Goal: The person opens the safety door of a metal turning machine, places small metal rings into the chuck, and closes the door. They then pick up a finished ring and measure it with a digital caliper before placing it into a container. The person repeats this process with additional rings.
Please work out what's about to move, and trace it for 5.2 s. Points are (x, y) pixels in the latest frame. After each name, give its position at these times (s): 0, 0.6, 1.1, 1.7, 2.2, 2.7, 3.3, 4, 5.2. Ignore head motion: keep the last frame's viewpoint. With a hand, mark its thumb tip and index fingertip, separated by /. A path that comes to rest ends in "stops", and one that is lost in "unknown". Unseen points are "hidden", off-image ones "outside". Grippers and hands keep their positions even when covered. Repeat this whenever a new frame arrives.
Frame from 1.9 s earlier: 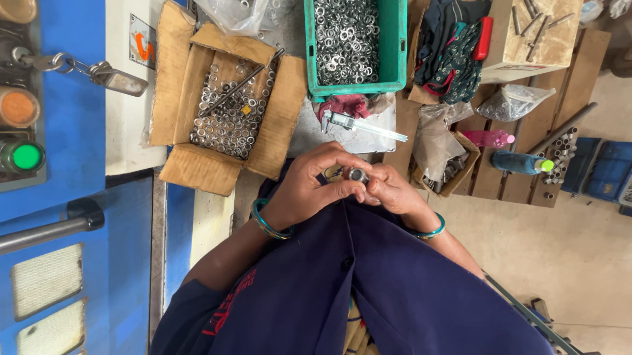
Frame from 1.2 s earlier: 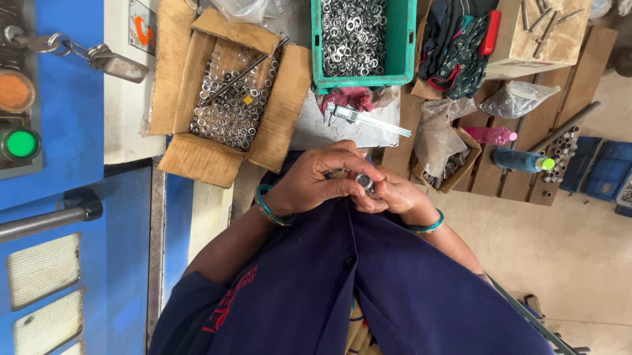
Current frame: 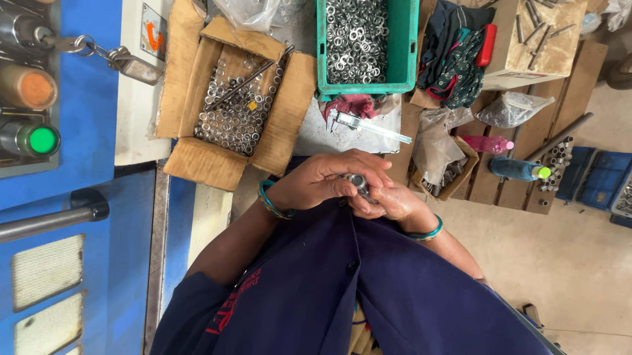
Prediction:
small shiny metal ring: (357, 180) (345, 152) (345, 156) (347, 165) (345, 162) (347, 166) (349, 158) (350, 163) (355, 166)
cylindrical steel plug gauge: (363, 190) (351, 160) (351, 164) (354, 174) (356, 167) (354, 175) (361, 164) (358, 170) (365, 171)
left hand: (353, 190)/(376, 183) (335, 155)/(360, 142) (339, 163)/(356, 147) (341, 170)/(363, 160) (345, 172)/(355, 153) (341, 173)/(364, 163) (351, 167)/(360, 150) (346, 169)/(365, 158) (354, 175)/(372, 163)
right hand: (381, 186)/(365, 206) (362, 159)/(350, 181) (361, 168)/(349, 184) (372, 173)/(357, 193) (357, 176)/(347, 173) (374, 174)/(357, 195) (352, 173)/(351, 160) (372, 175)/(352, 187) (371, 181)/(357, 184)

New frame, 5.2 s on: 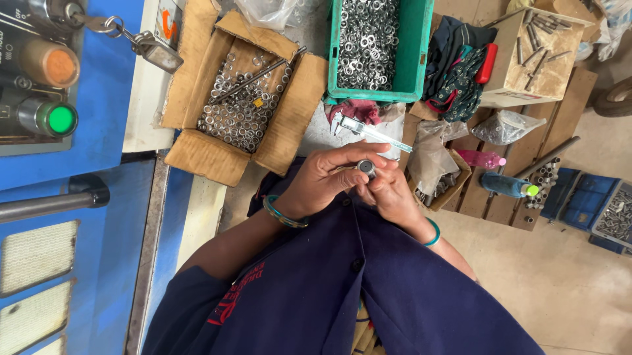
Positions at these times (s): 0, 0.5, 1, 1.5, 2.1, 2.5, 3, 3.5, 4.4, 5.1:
small shiny metal ring: (365, 167) (366, 173) (366, 172) (338, 155) (356, 149) (364, 165) (366, 167) (366, 163) (365, 162) (371, 166)
cylindrical steel plug gauge: (371, 173) (369, 180) (372, 177) (359, 169) (368, 157) (370, 173) (370, 174) (371, 171) (375, 169) (374, 178)
left hand: (364, 175)/(381, 165) (363, 179)/(389, 162) (365, 182)/(384, 172) (351, 164)/(359, 146) (350, 156)/(365, 133) (359, 175)/(379, 154) (361, 176)/(377, 162) (363, 180)/(381, 155) (370, 172)/(379, 153) (363, 175)/(388, 153)
right hand: (377, 183)/(361, 185) (388, 183)/(366, 198) (373, 187)/(363, 186) (361, 176)/(357, 181) (363, 166)/(374, 160) (381, 175)/(366, 190) (383, 180)/(363, 190) (376, 177)/(364, 182) (363, 176)/(368, 163) (391, 180)/(372, 198)

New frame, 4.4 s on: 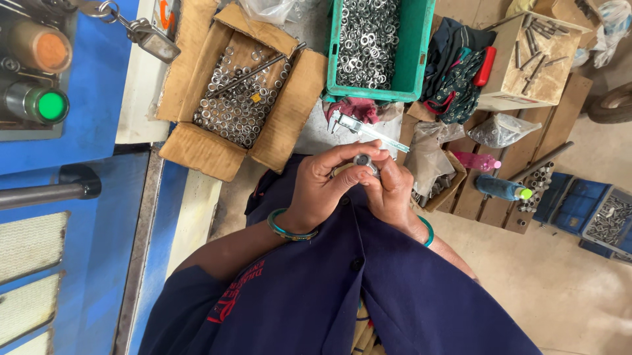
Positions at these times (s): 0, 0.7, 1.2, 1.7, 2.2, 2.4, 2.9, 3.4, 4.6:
small shiny metal ring: (362, 160) (368, 164) (359, 161) (363, 174) (353, 161) (355, 166) (355, 177) (293, 126) (270, 137)
cylindrical steel plug gauge: (371, 168) (371, 176) (368, 168) (369, 187) (366, 167) (366, 170) (363, 181) (328, 150) (322, 126)
left hand: (367, 170)/(377, 151) (360, 172)/(386, 151) (364, 169)/(376, 154) (366, 181)/(385, 173) (362, 170)/(374, 153) (364, 175)/(377, 158) (358, 192)/(377, 175) (294, 131)/(308, 115) (260, 140)/(271, 136)
right hand: (360, 174)/(365, 161) (387, 178)/(368, 197) (360, 178)/(359, 164) (388, 185)/(369, 204) (354, 173)/(364, 161) (356, 178)/(360, 165) (372, 191)/(357, 199) (322, 157)/(331, 150) (265, 145)/(260, 124)

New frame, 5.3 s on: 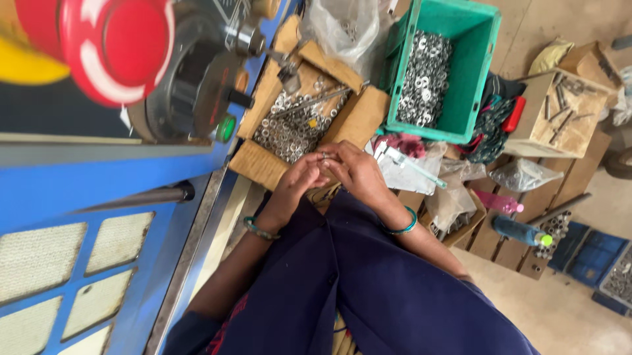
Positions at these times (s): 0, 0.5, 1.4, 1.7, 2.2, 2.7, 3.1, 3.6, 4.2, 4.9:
small shiny metal ring: (325, 156) (310, 163) (307, 177) (307, 167) (338, 128) (334, 129) (335, 132) (337, 133) (338, 128) (355, 120)
small shiny metal ring: hidden hidden hidden hidden (395, 72) (391, 89) (386, 92) (384, 95) (374, 95) (375, 106)
left hand: (314, 170)/(323, 160) (310, 171)/(312, 164) (304, 183)/(308, 178) (305, 170)/(311, 166) (331, 133)/(339, 128) (328, 135)/(338, 129) (325, 139)/(335, 132) (326, 139)/(338, 133) (327, 132)/(339, 129) (354, 132)/(352, 123)
right hand: (324, 162)/(324, 149) (369, 21)/(368, 15) (331, 19)/(324, 21) (340, 8)/(335, 10) (397, 66)/(391, 63) (402, 82)/(397, 82) (393, 86)/(382, 87) (389, 89)/(378, 84) (382, 90)/(373, 85) (378, 104)/(367, 101)

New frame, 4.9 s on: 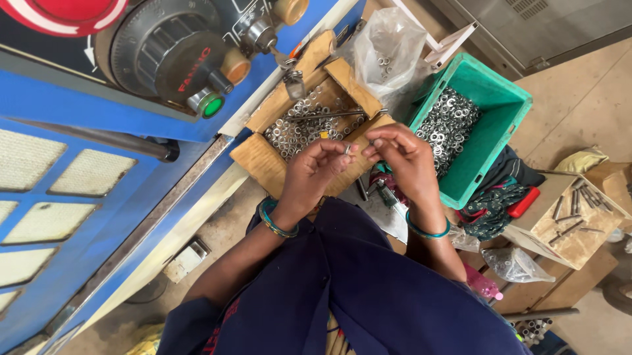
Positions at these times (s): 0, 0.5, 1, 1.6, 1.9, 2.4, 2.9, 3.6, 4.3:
small shiny metal ring: (349, 149) (332, 151) (340, 152) (349, 152) (353, 154) (351, 160) (347, 162) (339, 177) (324, 160)
left hand: (343, 160)/(346, 151) (326, 159)/(334, 157) (331, 156)/(344, 150) (322, 157)/(349, 152) (334, 175)/(354, 158) (330, 180)/(354, 163) (330, 185)/(350, 164) (336, 182)/(339, 179) (318, 159)/(323, 151)
right hand: (377, 142)/(368, 135) (413, 79)/(412, 63) (344, 161)/(340, 141) (350, 162)/(350, 142) (350, 162)/(352, 148) (344, 169)/(352, 155) (343, 172)/(347, 157) (361, 179)/(368, 178) (373, 196)/(366, 191)

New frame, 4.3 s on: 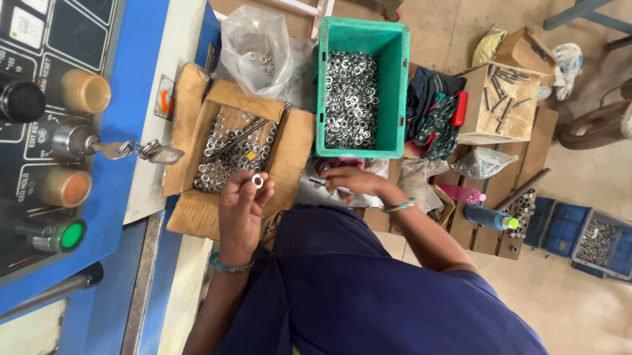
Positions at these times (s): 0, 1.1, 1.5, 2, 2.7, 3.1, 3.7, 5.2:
small shiny metal ring: (258, 181) (275, 178) (284, 186) (284, 186) (284, 199) (282, 194) (284, 205) hidden
cylindrical steel plug gauge: (320, 181) (290, 179) (303, 186) (308, 182) (306, 195) (303, 189) (307, 199) (295, 179)
left hand: (252, 184)/(252, 173) (271, 186)/(280, 168) (281, 197)/(292, 173) (286, 195)/(294, 178) (283, 208)/(297, 189) (284, 204)/(296, 187) (281, 216)/(295, 187) (270, 192)/(269, 172)
right hand: (325, 183)/(318, 181) (292, 188)/(290, 185) (308, 188)/(304, 201) (301, 193)/(299, 178) (317, 196)/(306, 208) (308, 200)/(304, 207) (316, 200)/(313, 213) (293, 190)/(296, 179)

